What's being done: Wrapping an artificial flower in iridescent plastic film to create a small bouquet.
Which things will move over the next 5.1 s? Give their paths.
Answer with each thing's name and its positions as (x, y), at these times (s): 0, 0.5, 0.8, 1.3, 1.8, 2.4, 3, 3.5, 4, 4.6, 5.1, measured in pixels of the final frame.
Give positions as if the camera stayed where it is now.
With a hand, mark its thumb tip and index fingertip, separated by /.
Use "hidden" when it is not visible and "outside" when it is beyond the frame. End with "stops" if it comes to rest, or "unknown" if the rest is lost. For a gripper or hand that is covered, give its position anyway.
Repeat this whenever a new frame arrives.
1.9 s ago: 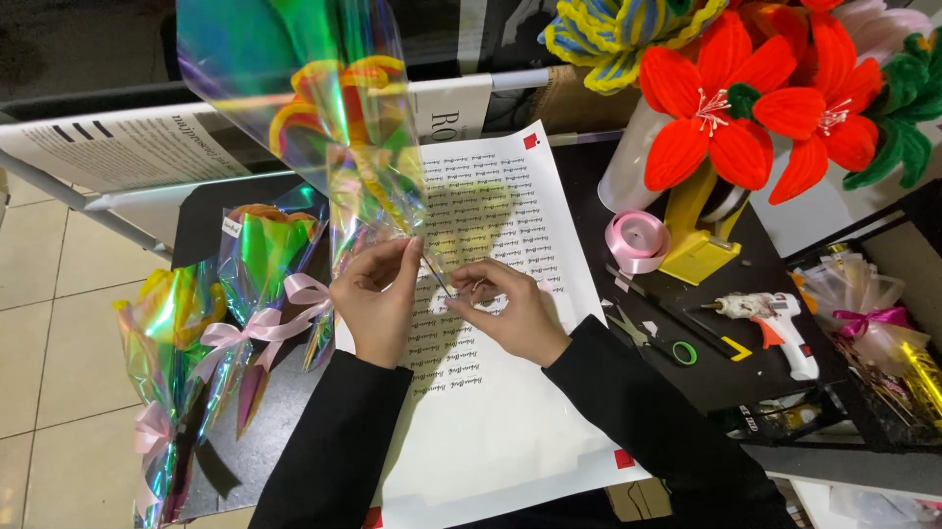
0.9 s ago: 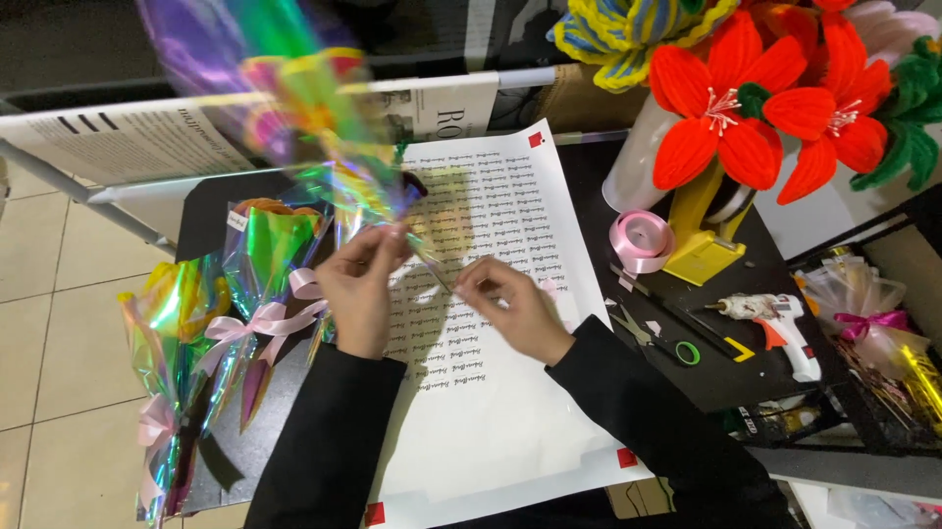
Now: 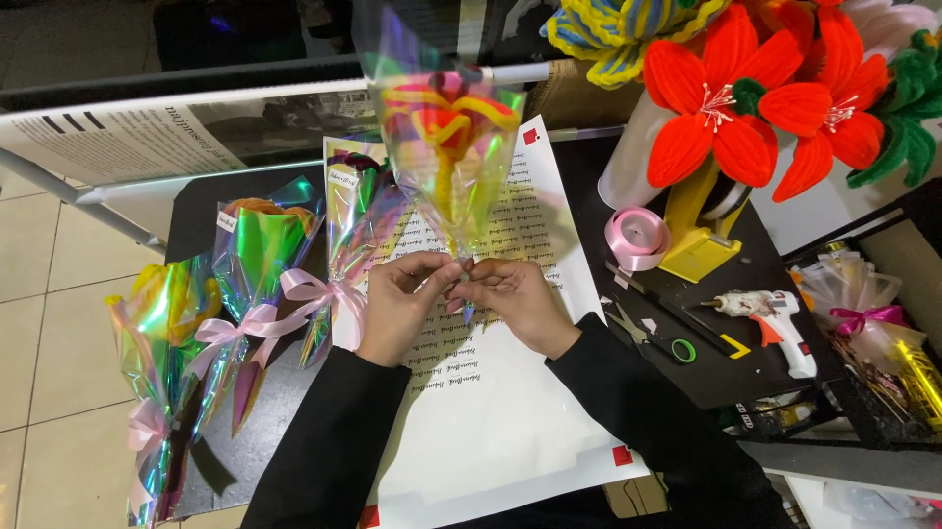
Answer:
red and yellow artificial flower in iridescent film: (447, 147) (360, 159) (413, 145) (397, 133) (387, 152) (394, 148) (385, 139) (372, 130) (371, 132) (373, 126) (364, 114)
left hand: (459, 265)/(460, 263) (451, 254)/(452, 260) (462, 265)/(458, 261) (443, 249)/(430, 240) (438, 256)/(438, 249) (445, 250)/(448, 251) (441, 245)/(445, 252) (439, 244)/(440, 247) (441, 247)/(440, 247) (444, 248)/(442, 245) (427, 259)/(449, 252)
right hand: (457, 293)/(457, 286) (452, 307)/(440, 297) (444, 310)/(430, 302) (475, 262)/(448, 270) (478, 265)/(454, 274) (453, 301)/(447, 280) (445, 326)/(440, 297) (448, 313)/(444, 305) (453, 286)/(442, 288) (448, 321)/(440, 311) (453, 302)/(448, 308)

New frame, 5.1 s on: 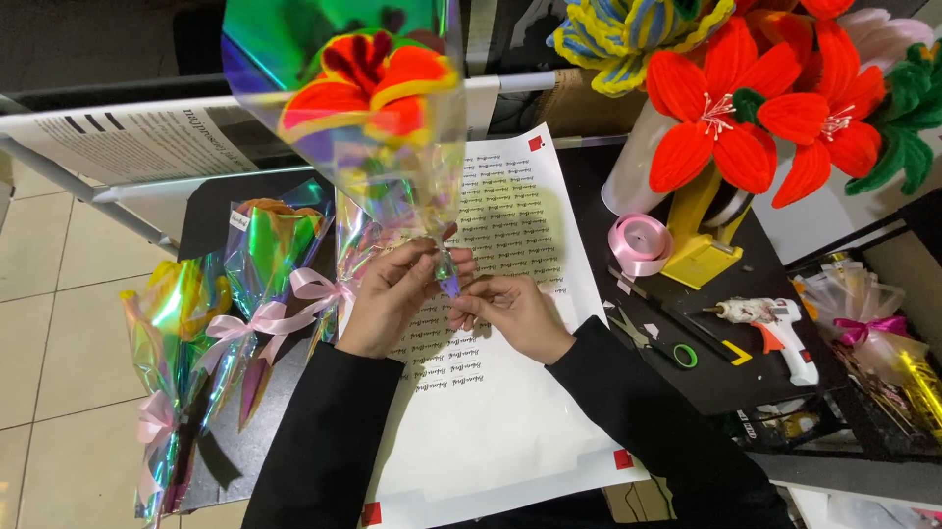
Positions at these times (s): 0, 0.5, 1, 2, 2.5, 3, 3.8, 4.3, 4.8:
red and yellow artificial flower in iridescent film: (377, 118) (386, 118) (421, 106) (454, 96) (468, 98) (394, 119) (421, 197) (435, 145) (462, 146)
left hand: (435, 258)/(456, 252) (445, 280)/(455, 264) (451, 276)/(464, 251) (465, 275)/(470, 240) (462, 283)/(468, 241) (443, 249)/(452, 241) (459, 269)/(467, 268) (446, 256)/(459, 256) (454, 264)/(465, 266)
right hand: (459, 302)/(454, 308) (457, 310)/(455, 316) (460, 304)/(458, 311) (458, 301)/(459, 300) (461, 304)/(463, 303) (455, 306)/(456, 307) (454, 310)/(449, 294) (513, 248)/(506, 231) (473, 176)/(491, 138)

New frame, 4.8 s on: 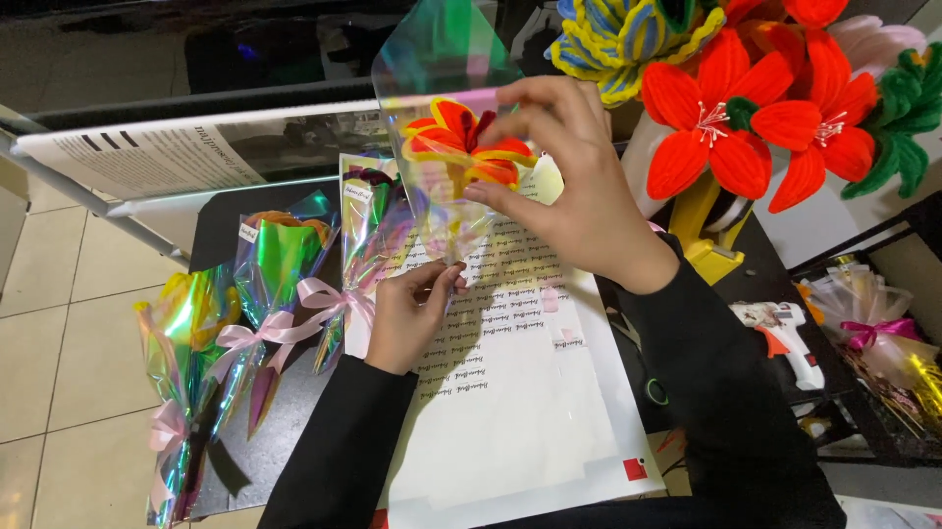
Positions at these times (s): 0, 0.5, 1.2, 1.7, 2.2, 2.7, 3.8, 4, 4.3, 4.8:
red and yellow artificial flower in iridescent film: (461, 159) (473, 161) (463, 162) (478, 171) (455, 158) (453, 162) (443, 154) (449, 157) (439, 160) (437, 233)
left hand: (455, 273)/(467, 274) (452, 274)/(465, 276) (457, 275)/(467, 298) (457, 279)/(469, 282) (457, 274)/(465, 300) (456, 275)/(467, 289) (442, 267)/(453, 276) (447, 270)/(455, 294) (438, 267)/(453, 276) (422, 275)/(440, 273)
right hand: (470, 189)/(488, 152) (467, 213)/(474, 204) (512, 222)/(492, 185) (493, 222)/(493, 214) (505, 204)/(506, 188) (478, 197)/(479, 191) (490, 168)/(512, 175) (498, 169)/(514, 173) (530, 171)/(521, 158) (612, 150)/(598, 104)

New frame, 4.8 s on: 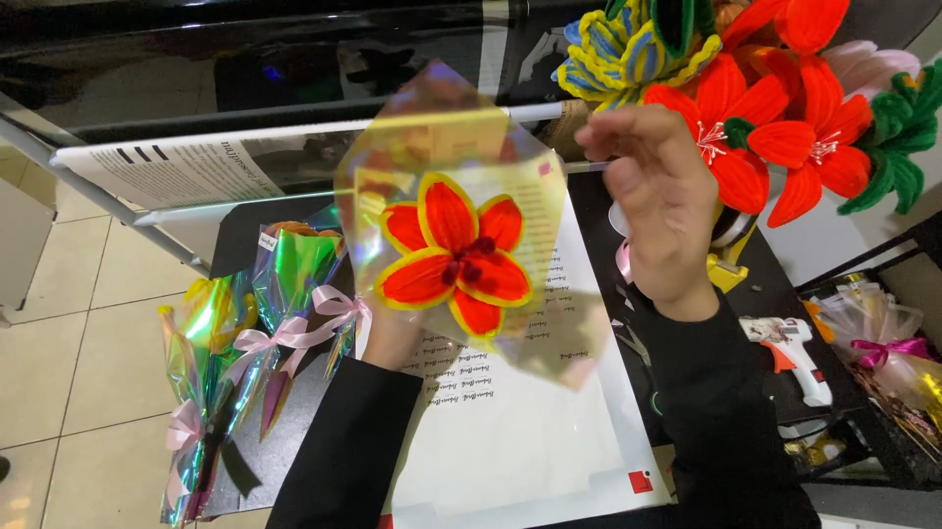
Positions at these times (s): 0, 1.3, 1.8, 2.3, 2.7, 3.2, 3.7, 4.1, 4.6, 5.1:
red and yellow artificial flower in iridescent film: (446, 242) (467, 223) (455, 206) (464, 215) (464, 211) (457, 209) (462, 213) (457, 199) (504, 197) (512, 217)
left hand: (432, 283)/(449, 282) (440, 282)/(460, 268) (443, 279)/(458, 281) (443, 281)/(460, 282) (444, 280)/(461, 280) (444, 281)/(459, 282) (444, 280)/(462, 280) (443, 277)/(461, 279) (423, 266)/(424, 257) (401, 259)/(401, 251)
right hand: (610, 163)/(597, 122) (518, 129)/(545, 74) (591, 67)/(599, 43) (520, 121)/(549, 68) (524, 126)/(545, 73) (562, 90)/(548, 84) (525, 109)/(553, 77) (628, 41)/(618, 44) (719, 125)/(668, 126) (605, 174)/(663, 104)

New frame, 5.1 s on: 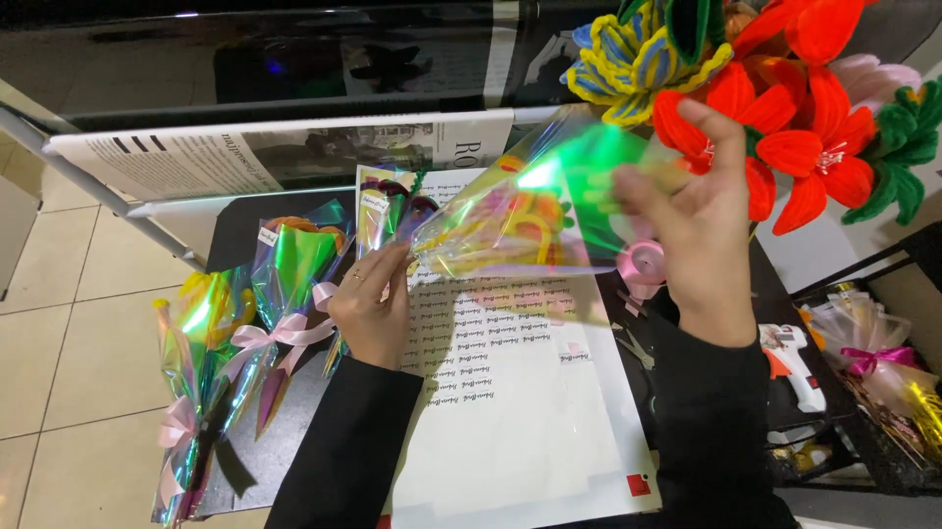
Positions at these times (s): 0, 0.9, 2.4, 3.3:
red and yellow artificial flower in iridescent film: (518, 217) (563, 285) (571, 314) (562, 304)
left hand: (405, 256)/(406, 249) (430, 267)/(434, 258) (436, 271)/(445, 266) (435, 274)/(441, 261)
right hand: (618, 176)/(677, 108) (620, 303)/(601, 258) (621, 341)/(568, 293) (627, 339)/(586, 292)

